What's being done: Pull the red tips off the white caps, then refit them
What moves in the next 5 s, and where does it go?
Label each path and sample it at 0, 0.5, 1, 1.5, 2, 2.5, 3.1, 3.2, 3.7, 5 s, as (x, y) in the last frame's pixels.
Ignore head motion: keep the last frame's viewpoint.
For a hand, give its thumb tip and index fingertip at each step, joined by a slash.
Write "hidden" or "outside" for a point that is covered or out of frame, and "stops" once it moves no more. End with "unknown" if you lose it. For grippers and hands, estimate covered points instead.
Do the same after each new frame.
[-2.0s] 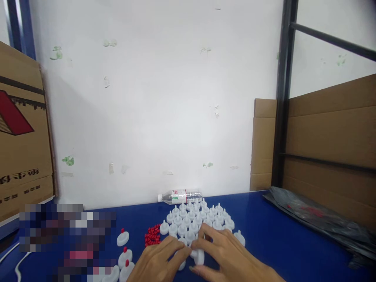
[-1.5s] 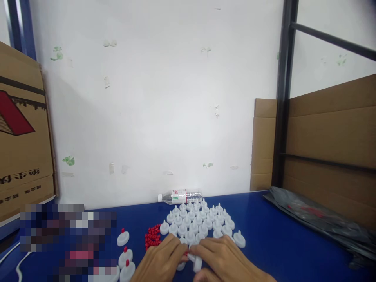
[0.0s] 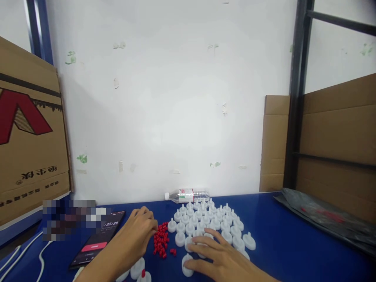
white nozzle cap: (187, 266) (188, 267) (187, 262) (202, 267) (201, 255) (203, 256) (201, 261) (201, 259) (158, 220) hidden
white nozzle cap: hidden hidden hidden hidden hidden hidden hidden hidden (201, 252) (208, 256)
small red tip: hidden hidden hidden hidden hidden (193, 250) (169, 231) (165, 229) (152, 218) hidden
left hand: (147, 228)/(153, 238) (150, 247)/(154, 253) (159, 232)/(164, 238) (188, 251)/(197, 252) (185, 245)/(197, 252) (193, 248)/(192, 259) (195, 254)/(186, 280) (194, 253)/(187, 278) (153, 214)/(155, 224) (153, 225)/(158, 229)
right hand: outside/(186, 268) (195, 281)/(186, 271) outside/(185, 267) (197, 278)/(198, 270) (203, 262)/(206, 270) (208, 258)/(211, 276) (204, 276)/outside (205, 269)/(207, 280) (200, 266)/(193, 257) (201, 274)/(203, 259)

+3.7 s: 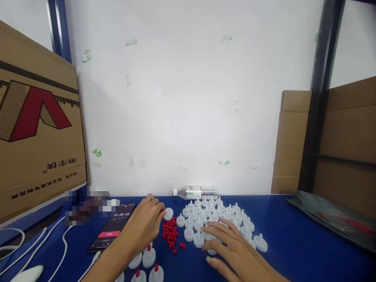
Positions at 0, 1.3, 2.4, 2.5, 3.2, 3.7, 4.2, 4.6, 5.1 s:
white nozzle cap: (168, 214) hidden (154, 219) stops
white nozzle cap: (211, 248) (219, 253) (214, 248) (214, 250) (216, 247) (200, 228) (159, 218) stops
small red tip: (163, 211) hidden (154, 213) stops
small red tip: hidden hidden (195, 243) (196, 243) (203, 244) (191, 223) hidden hidden hidden
left hand: (163, 208)/(164, 218) (163, 219)/(168, 222) (193, 244)/(199, 247) (195, 249)/(204, 253) (200, 245)/(207, 251) (186, 224)/(191, 227) (142, 217)/(158, 216) (144, 220)/(161, 218) (165, 217)/(170, 225)
right hand: (210, 262)/(203, 252) (211, 270)/(213, 255) (217, 257)/(209, 244) (216, 259)/(209, 245) (220, 252)/(214, 249) (219, 247)/(215, 245) (215, 252)/(205, 246) (209, 270)/(195, 246) (205, 281)/(193, 251)

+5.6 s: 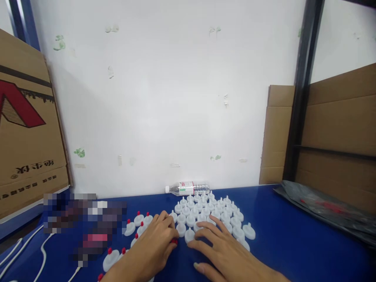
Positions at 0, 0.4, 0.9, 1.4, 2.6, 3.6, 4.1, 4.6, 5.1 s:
white nozzle cap: (190, 236) (189, 238) (187, 246) (199, 250) (201, 253) (153, 212) stops
white nozzle cap: hidden hidden hidden hidden (196, 230) (196, 230) (196, 236) (205, 252) (205, 246)
small red tip: (175, 240) (176, 227) (179, 227) hidden hidden hidden (153, 205) stops
left hand: (173, 243)/(179, 245) (174, 229)/(178, 233) (177, 228)/(180, 235) (185, 237)/(189, 247) (193, 252)/(192, 266) (142, 211)/(159, 205) (170, 243)/(174, 248) (181, 239)/(190, 242) (186, 241)/(195, 252)
right hand: (198, 268)/(187, 247) (195, 273)/(184, 244) (192, 281)/(181, 249) (200, 256)/(196, 256) (205, 257)/(208, 271) (203, 246)/(194, 237) (201, 257)/(191, 247) (200, 268)/(199, 257) (202, 253)/(200, 255)

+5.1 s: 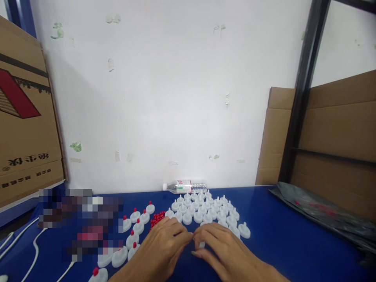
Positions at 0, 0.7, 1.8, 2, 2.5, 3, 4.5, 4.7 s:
white nozzle cap: (201, 244) (201, 237) (142, 203) (141, 207) stops
white nozzle cap: hidden hidden (203, 231) (203, 231) (202, 232) (200, 239) (198, 236) (200, 239)
small red tip: (185, 233) (190, 233) hidden hidden hidden (142, 202) stops
left hand: (182, 238)/(190, 249) (189, 233)/(190, 243) (133, 201)/(138, 204) (133, 202)/(140, 206) (164, 226)/(161, 231) (163, 235)/(162, 240) (186, 231)/(189, 238) (183, 233)/(188, 244)
right hand: (197, 251)/(196, 252) (200, 247)/(199, 231) (199, 239)/(193, 228) (200, 239)/(194, 229) (203, 241)/(197, 237) (201, 243)/(193, 241) (199, 246)/(201, 244) (198, 249)/(205, 248)

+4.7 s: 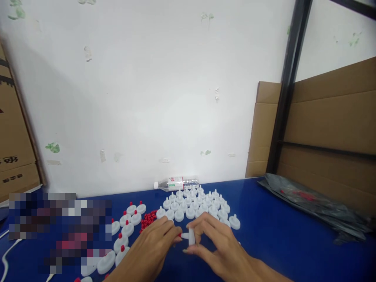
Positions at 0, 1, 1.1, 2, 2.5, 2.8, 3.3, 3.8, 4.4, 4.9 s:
white nozzle cap: (191, 236) (191, 236) (179, 225) (111, 240) hidden hidden hidden hidden hidden hidden
white nozzle cap: hidden hidden hidden (207, 231) (205, 231) (201, 228) (194, 226) (193, 232) stops
left hand: (174, 232)/(179, 242) (179, 229)/(177, 249) (165, 217)/(171, 224) (105, 229)/(108, 234) (149, 218)/(148, 228) (153, 234)/(152, 243) (149, 242)/(152, 244) (155, 229)/(157, 234) (170, 240)/(182, 243) (168, 237)/(183, 243)
right hand: (188, 247)/(196, 245) (192, 246)/(200, 256) (192, 239)/(196, 238) (202, 220)/(206, 224) (199, 235)/(203, 230) (195, 231)/(200, 225) (197, 232)/(190, 219) (195, 239)/(188, 230) (190, 245)/(182, 230) (190, 242)/(180, 222)

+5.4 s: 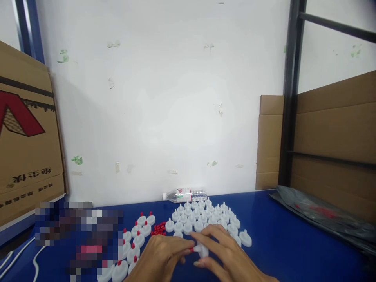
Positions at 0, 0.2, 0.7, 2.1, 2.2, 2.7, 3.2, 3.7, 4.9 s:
white nozzle cap: hidden hidden hidden (206, 235) (207, 236) (206, 250) (199, 258) (200, 250) (134, 212)
left hand: (184, 246)/(198, 253) (186, 251)/(198, 255) (192, 251)/(200, 248) (162, 232)/(164, 239) (164, 240)/(166, 248) (169, 233)/(171, 240) (187, 254)/(194, 261) (186, 250)/(193, 251) (130, 207)/(135, 209)
right hand: (198, 261)/(188, 236) (197, 264)/(187, 240) (198, 259)/(190, 235) (207, 239)/(200, 235) (207, 240)/(201, 238) (202, 258)/(197, 248) (205, 272)/(191, 248) (199, 264)/(199, 252) (204, 241)/(198, 229)

